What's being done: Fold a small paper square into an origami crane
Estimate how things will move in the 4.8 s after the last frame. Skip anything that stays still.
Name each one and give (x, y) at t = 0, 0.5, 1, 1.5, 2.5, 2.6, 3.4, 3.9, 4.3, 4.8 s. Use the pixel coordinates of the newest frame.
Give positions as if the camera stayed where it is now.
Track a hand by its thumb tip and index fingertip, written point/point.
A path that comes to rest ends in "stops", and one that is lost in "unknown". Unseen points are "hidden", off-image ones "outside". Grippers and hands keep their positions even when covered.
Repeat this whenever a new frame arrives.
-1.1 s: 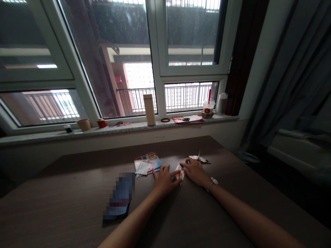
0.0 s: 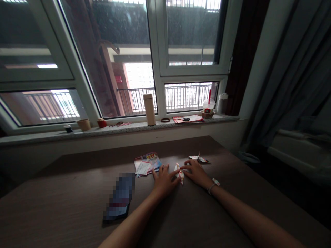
right hand: (183, 171)/(180, 168) (181, 178)/(180, 168) (182, 183)/(180, 169) (183, 179)/(180, 169) (182, 173)/(178, 167) (181, 172)/(177, 166) (182, 173)/(177, 164) (182, 173)/(180, 168) (183, 172)/(182, 172) (181, 178)/(179, 173)

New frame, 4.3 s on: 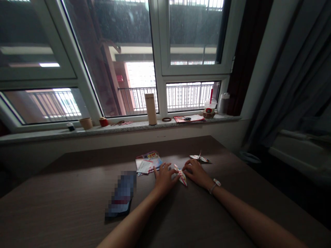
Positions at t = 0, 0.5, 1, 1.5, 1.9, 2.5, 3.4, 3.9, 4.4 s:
left hand: (179, 176)/(178, 173) (178, 175)/(178, 171) (176, 175)/(176, 171) (172, 172)/(173, 171) (172, 169)/(172, 168) (174, 171)/(174, 171) (177, 174)/(177, 172) (176, 171)/(175, 174) (176, 175)/(176, 173)

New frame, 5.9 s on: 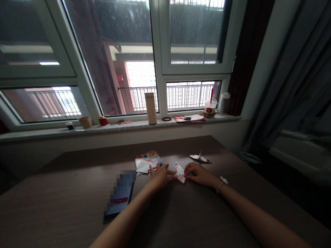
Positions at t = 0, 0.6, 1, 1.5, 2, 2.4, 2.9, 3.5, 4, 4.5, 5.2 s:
left hand: (177, 176)/(176, 172) (177, 177)/(176, 173) (175, 175)/(177, 173) (176, 176)/(177, 174) (176, 173)/(177, 174) (177, 171)/(177, 172) (177, 169)/(176, 173) (178, 171)/(176, 173) stops
right hand: (186, 177)/(185, 178) (185, 171)/(185, 173) (185, 172)/(184, 173) (184, 175)/(185, 177) (183, 172)/(184, 173) (181, 171)/(182, 172) stops

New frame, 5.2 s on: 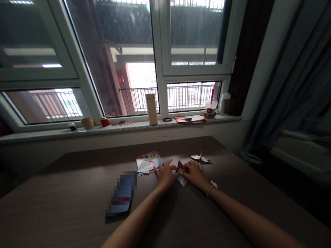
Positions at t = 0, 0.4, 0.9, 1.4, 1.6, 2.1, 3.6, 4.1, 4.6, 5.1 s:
left hand: (179, 173)/(178, 172) (179, 173)/(178, 171) (180, 172)/(178, 172) (179, 173)/(178, 170) (178, 173)/(178, 172) (178, 171)/(178, 172) (182, 176)/(177, 169) (183, 180)/(177, 170) stops

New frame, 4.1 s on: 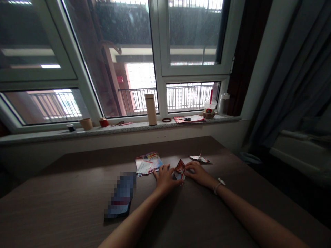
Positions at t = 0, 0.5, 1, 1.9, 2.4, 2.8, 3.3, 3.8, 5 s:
right hand: (184, 174)/(183, 171) (185, 172)/(184, 171) (185, 172)/(185, 172) (186, 172)/(187, 173) (186, 172)/(186, 173) (185, 170)/(186, 171) (185, 167)/(185, 169) (184, 166)/(184, 167) (185, 162)/(185, 165)

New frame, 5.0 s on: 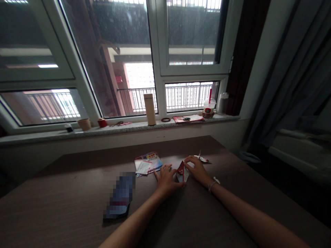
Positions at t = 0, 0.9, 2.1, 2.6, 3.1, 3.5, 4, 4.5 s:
left hand: (185, 184)/(178, 172) (186, 185)/(180, 173) (184, 182)/(178, 172) (183, 181)/(177, 171) (183, 180)/(177, 171) (180, 175)/(178, 171) (174, 173)/(178, 171) (176, 172)/(178, 172)
right hand: (185, 162)/(184, 164) (186, 161)/(186, 162) (185, 166)/(186, 168) (185, 168)/(187, 170) (185, 171)/(186, 172) (187, 169)/(186, 171) (188, 169)/(186, 171) (185, 171)/(184, 173)

